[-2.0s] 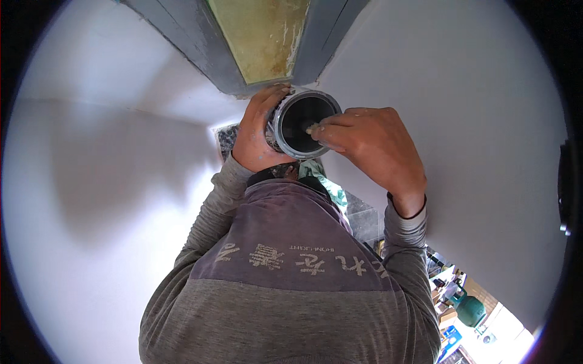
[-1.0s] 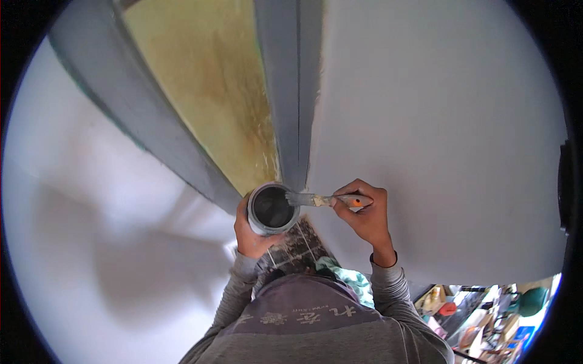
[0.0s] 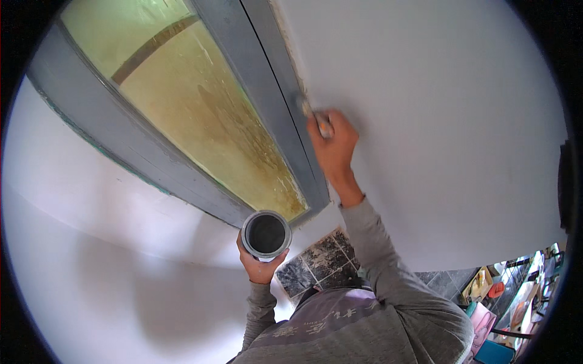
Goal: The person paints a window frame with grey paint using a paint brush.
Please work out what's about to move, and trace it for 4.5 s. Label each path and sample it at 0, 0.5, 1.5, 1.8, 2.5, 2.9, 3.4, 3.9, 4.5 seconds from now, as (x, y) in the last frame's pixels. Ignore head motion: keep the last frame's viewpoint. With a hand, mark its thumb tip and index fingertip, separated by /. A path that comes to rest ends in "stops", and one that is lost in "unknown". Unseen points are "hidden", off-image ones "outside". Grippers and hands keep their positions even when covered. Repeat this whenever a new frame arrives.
open can of grey paint: (266, 236) (264, 238) (261, 241) (256, 240) (257, 238) (285, 230) (297, 239) (290, 241) (291, 238)
paint brush with orange-marked handle: (312, 115) (320, 141) (292, 72) (304, 95) (316, 122) (300, 234) (295, 248) (292, 247) (300, 226)
left hand: (287, 251)/(246, 226) (285, 254)/(244, 229) (283, 253)/(243, 232) (277, 253)/(237, 232) (278, 252)/(239, 229) (299, 255)/(262, 216) (306, 261)/(275, 219) (299, 263)/(268, 224) (299, 260)/(267, 221)
right hand: (310, 118)/(318, 117) (318, 141)/(324, 138) (290, 81)/(301, 76) (298, 94)/(312, 96) (314, 122)/(324, 121) (326, 245)/(311, 233) (313, 248)/(309, 248) (302, 247)/(296, 243) (306, 232)/(302, 223)

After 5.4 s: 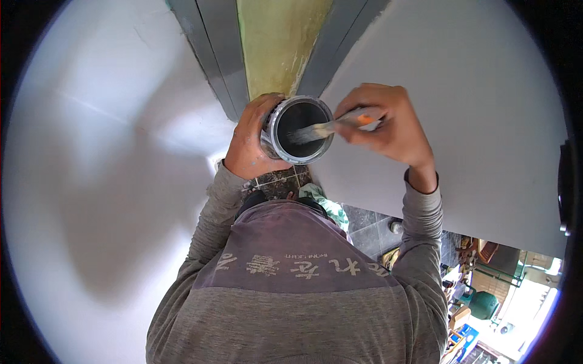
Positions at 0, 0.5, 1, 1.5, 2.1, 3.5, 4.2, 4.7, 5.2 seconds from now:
open can of grey paint: (299, 130) (277, 112) (287, 117) (292, 102) (297, 67) (254, 38) (298, 39) (284, 34) (319, 47)
paint brush with orange-marked handle: (335, 126) (333, 118) (341, 137) (349, 129) (376, 98) hidden hidden hidden hidden
left hand: (292, 160)/(281, 98) (284, 142)/(257, 87) (297, 143)/(271, 94) (304, 131)/(275, 81) (308, 102)/(279, 45) (277, 72)/(230, 24) (316, 74)/(278, 17) (306, 68)/(260, 18) (331, 87)/(299, 23)
right hand: (340, 134)/(338, 124) (345, 120)/(347, 116) (339, 140)/(347, 138) (351, 133)/(358, 124) (381, 98)/(383, 100) unknown

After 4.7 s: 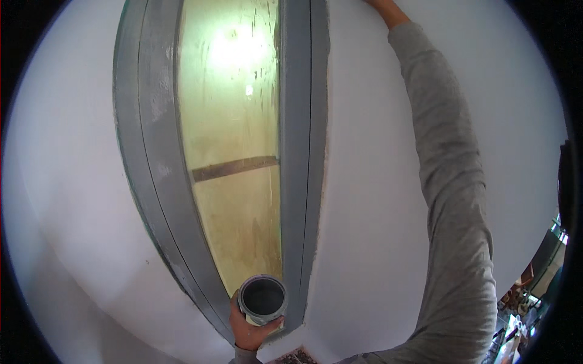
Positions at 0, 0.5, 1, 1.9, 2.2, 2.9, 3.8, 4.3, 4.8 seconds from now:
open can of grey paint: (262, 298) (286, 302) (265, 305) (272, 315) (265, 313) (271, 321) (279, 317) (284, 336) (284, 338)
paint brush with orange-marked handle: (332, 7) (332, 9) hidden hidden (338, 59) hidden (326, 324) (294, 341) (296, 343)
left hand: (283, 317)/(245, 289) (302, 324)/(269, 289) (284, 325)/(248, 295) (290, 335)/(257, 302) (283, 334)/(250, 302) (291, 342)/(255, 308) (284, 342)/(257, 304) (295, 356)/(262, 319) (294, 358)/(264, 321)
right hand: outside (337, 0)/(337, 0) outside outside (337, 53)/(336, 51) (338, 38)/(339, 39) (341, 328)/(335, 322) (313, 345)/(305, 342) (305, 343)/(300, 339)

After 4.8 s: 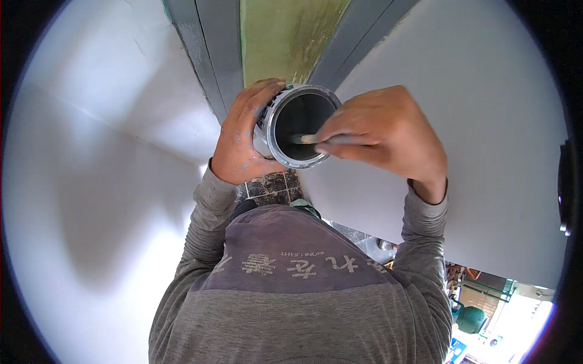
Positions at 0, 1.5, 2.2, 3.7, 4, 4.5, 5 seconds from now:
open can of grey paint: (300, 126) (281, 109) (277, 113) (255, 110) (269, 110) (244, 114) (255, 118)
paint brush with orange-marked handle: (323, 139) (386, 109) (331, 166) hidden (448, 2) stops
left hand: (298, 163)/(282, 85) (280, 143)/(258, 82) (275, 144)/(254, 86) (266, 146)/(233, 84) (275, 145)/(247, 80) (257, 149)/(222, 89) (267, 157)/(232, 88)
right hand: (335, 146)/(334, 136) (394, 95)/(396, 103) (337, 184)/(342, 177) unknown

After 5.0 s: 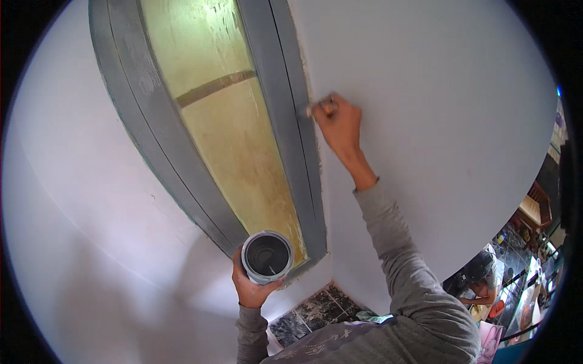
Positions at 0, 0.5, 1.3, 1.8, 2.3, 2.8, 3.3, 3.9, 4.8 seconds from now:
open can of grey paint: (268, 257) (251, 264) (245, 248) (242, 241) (259, 243) (251, 251) (249, 256) (238, 267) (248, 263)
paint brush with orange-marked handle: (316, 110) outside outside (286, 7) (316, 107) (296, 67) (307, 151) (310, 183) (315, 117)
left hand: (286, 277)/(247, 245) (272, 279)/(233, 255) (268, 265)/(228, 242) (263, 256)/(220, 233) (280, 261)/(237, 232) (272, 268)/(227, 242) (271, 273)/(225, 246) (261, 283)/(216, 256) (270, 281)/(226, 251)
right hand: (315, 105)/(326, 114) outside outside outside (316, 105)/(324, 111) (305, 53)/(312, 63) (307, 148)/(317, 155) (310, 182)/(318, 187) (307, 115)/(317, 120)

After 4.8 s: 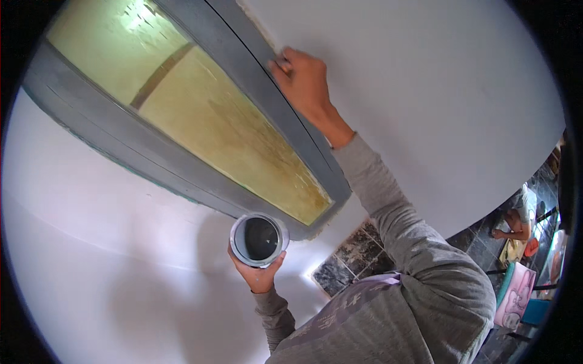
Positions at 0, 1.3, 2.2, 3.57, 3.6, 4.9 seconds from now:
open can of grey paint: (258, 239) (235, 233) (297, 258) (342, 255) (343, 253) (345, 246)
paint brush with orange-marked handle: (281, 64) hidden (301, 170) (370, 238) (369, 237) (354, 233)
left hand: (284, 253)/(235, 232) (264, 235)/(217, 235) (322, 257)/(279, 259) (360, 265)/(319, 251) (360, 264)/(319, 250) (361, 256)/(324, 241)

